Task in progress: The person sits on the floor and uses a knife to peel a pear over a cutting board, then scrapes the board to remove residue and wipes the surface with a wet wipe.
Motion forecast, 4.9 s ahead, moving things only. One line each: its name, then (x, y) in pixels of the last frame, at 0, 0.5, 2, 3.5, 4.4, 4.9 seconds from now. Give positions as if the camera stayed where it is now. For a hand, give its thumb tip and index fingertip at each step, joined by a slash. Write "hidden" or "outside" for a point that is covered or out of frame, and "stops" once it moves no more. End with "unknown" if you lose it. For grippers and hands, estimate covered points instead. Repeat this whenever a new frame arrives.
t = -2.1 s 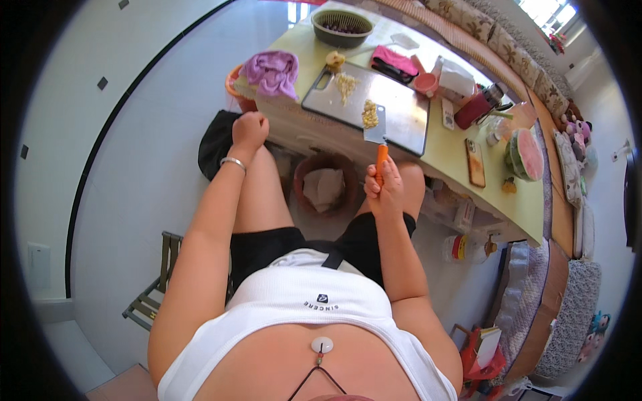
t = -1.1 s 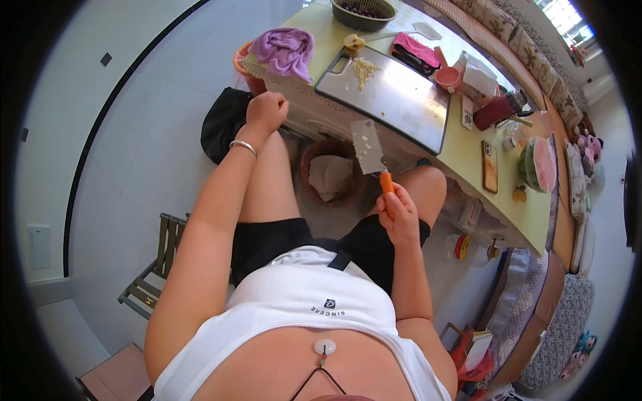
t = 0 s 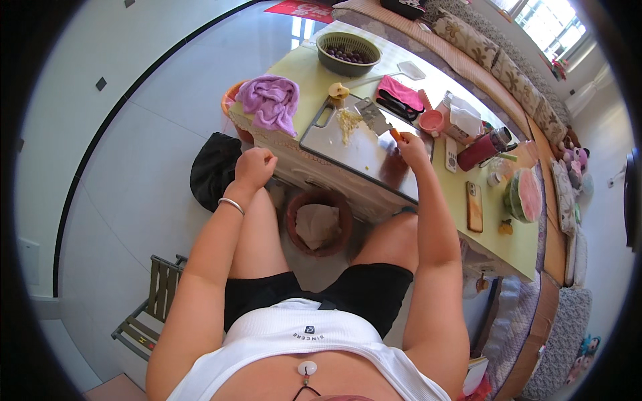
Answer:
small cleaver with orange handle: (381, 123) (380, 115) (388, 125) (407, 166) (351, 150) (378, 160)
pile of chopped pear scraps: (348, 122) (348, 123) (351, 139) (351, 139) (358, 143) (353, 141)
right hand: (397, 142)/(397, 136) (402, 130)/(399, 115) (410, 143)/(408, 128) (409, 191)/(415, 175) (351, 172)/(363, 154) (377, 184)/(388, 172)

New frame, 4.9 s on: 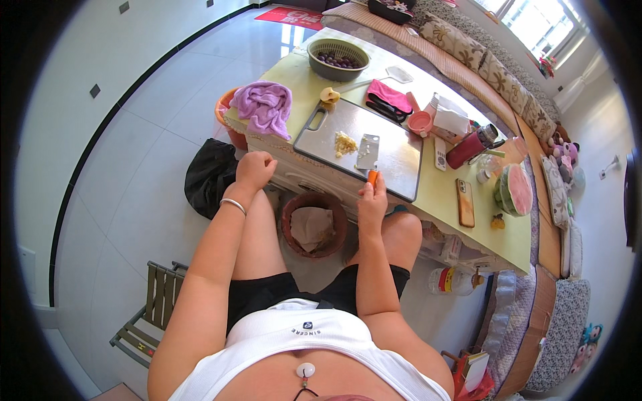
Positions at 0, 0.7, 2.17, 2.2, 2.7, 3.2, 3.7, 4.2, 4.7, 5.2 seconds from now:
small cleaver with orange handle: (369, 161) (346, 155) (358, 186) (361, 183) (369, 173) (351, 161) (352, 157) (350, 157) (350, 157) (345, 157)
pile of chopped pear scraps: (344, 143) (335, 140) (329, 140) stops
left hand: (276, 162)/(271, 163) (280, 163)/(275, 164) (277, 162)/(272, 163) (277, 162)/(272, 163) (278, 163)/(273, 163) (279, 164)/(274, 165) (275, 166)/(269, 166) (278, 153)/(273, 138) (316, 155)/(305, 138) (313, 146)/(312, 133)
right hand: (368, 184)/(379, 172) (347, 177)/(355, 166) (366, 219)/(373, 199) (368, 215)/(375, 197) (368, 198)/(377, 184) (348, 184)/(358, 170) (350, 180)/(356, 170) (344, 181)/(351, 167) (344, 181)/(351, 168) (338, 180)/(347, 167)

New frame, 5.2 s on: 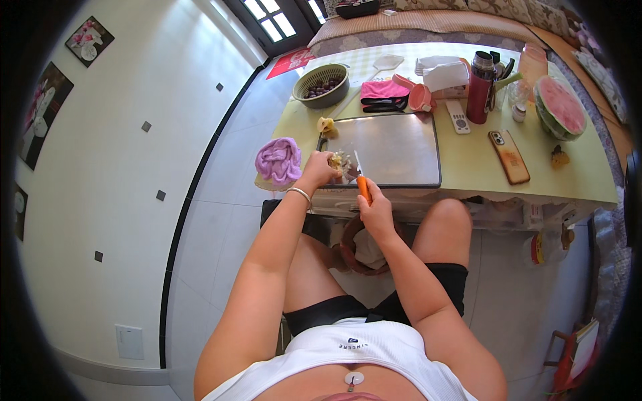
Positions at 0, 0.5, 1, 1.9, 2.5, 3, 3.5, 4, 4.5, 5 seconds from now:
small cleaver with orange handle: (358, 171) (355, 171) (355, 172) (379, 212) (376, 239) (376, 225) (380, 223) (381, 221) (378, 221) (378, 216)
pile of chopped pear scraps: (337, 162) (341, 161) (340, 164) (356, 204) (364, 235) hidden hidden hidden hidden hidden
left hand: (337, 173)/(332, 161) (341, 170)/(340, 159) (325, 160)/(326, 152) (313, 212)/(313, 205) (334, 223)/(335, 212) (358, 236)/(363, 214) (363, 246)/(368, 226) (368, 248)/(371, 230) (368, 247)/(369, 236) (360, 237)/(357, 223)
right hand: (360, 196)/(368, 180) (358, 197)/(364, 181) (364, 191)/(364, 179) (402, 236)/(398, 217) (387, 251)/(385, 235) (394, 249)/(394, 230) (397, 244)/(397, 227) (397, 244)/(397, 228) (396, 245)/(396, 227) (400, 241)/(398, 222)

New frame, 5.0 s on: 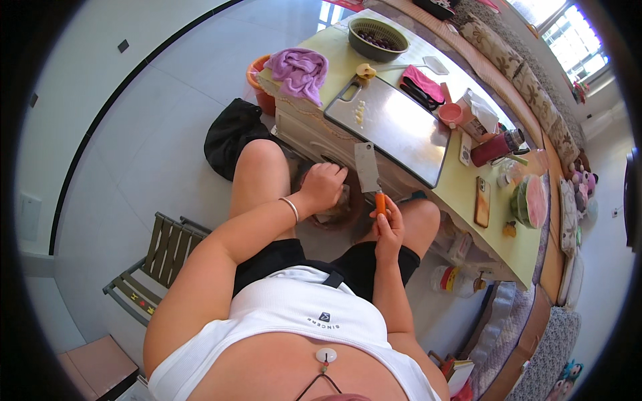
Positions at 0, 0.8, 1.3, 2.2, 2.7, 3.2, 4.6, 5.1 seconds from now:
small cleaver with orange handle: (371, 180) (365, 183) (367, 181) (437, 146) (385, 121) (384, 133) (364, 144) (359, 137)
left hand: (340, 189)/(343, 175) (343, 185)/(356, 165) (341, 183)/(346, 165) (337, 186)/(352, 170) (338, 196)/(350, 173) (340, 194)/(350, 172) (351, 126)/(348, 102) (357, 123)/(349, 101)
right hand: (381, 213)/(386, 196) (374, 214)/(379, 197) (376, 216)/(384, 198) (435, 163)/(444, 154) (396, 143)/(400, 127) (396, 160)/(398, 145) (360, 168)/(365, 158) (351, 161)/(358, 150)

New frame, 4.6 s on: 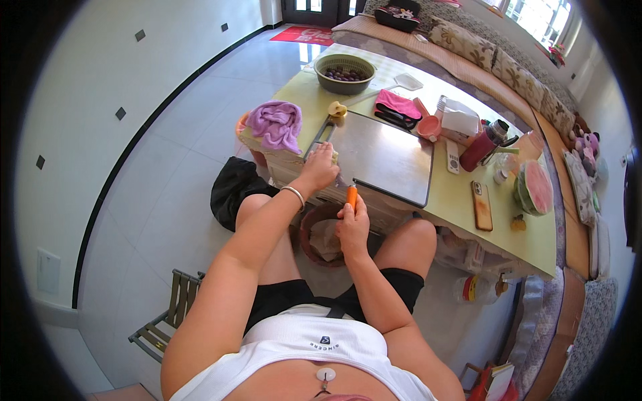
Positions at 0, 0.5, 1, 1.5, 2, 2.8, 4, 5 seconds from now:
small cleaver with orange handle: (346, 180) (342, 174) (343, 171) (355, 183) (340, 177) (342, 235) (369, 217) (374, 170)
left hand: (334, 165)/(327, 143) (339, 161)/(328, 141) (340, 161)/(335, 142) (316, 160)/(319, 140) (323, 161)/(326, 142) (312, 203)/(318, 186) (332, 247)/(334, 227) (337, 260)/(333, 248)
right hand: (347, 204)/(351, 193) (338, 199)/(344, 186) (344, 198)/(344, 186) (364, 207)/(362, 194) (344, 201)/(345, 189) (353, 258)/(355, 236) (381, 248)/(385, 229) (379, 191)/(381, 180)

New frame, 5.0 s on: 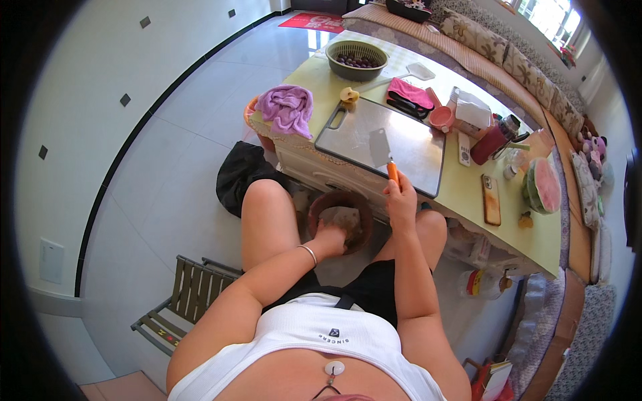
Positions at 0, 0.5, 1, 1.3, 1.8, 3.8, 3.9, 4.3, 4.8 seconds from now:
small cleaver with orange handle: (385, 157) (352, 150) (412, 147) (394, 147) (414, 162) (369, 165) (367, 165) (371, 167) (363, 215)
left hand: (344, 248)/(340, 236) (347, 253)/(343, 235) (347, 252)/(345, 239) (345, 252)/(345, 237) (347, 245)/(349, 227) (359, 154)/(361, 130) (358, 153)/(360, 130) (343, 149)/(350, 123) (338, 211)/(351, 183)
right hand: (390, 179)/(392, 168) (361, 175)/(365, 162) (415, 167)/(421, 153) (410, 167)/(412, 150) (420, 189)/(421, 175) (362, 187)/(365, 176) (362, 188)/(365, 176) (375, 194)/(373, 181) (373, 247)/(376, 229)

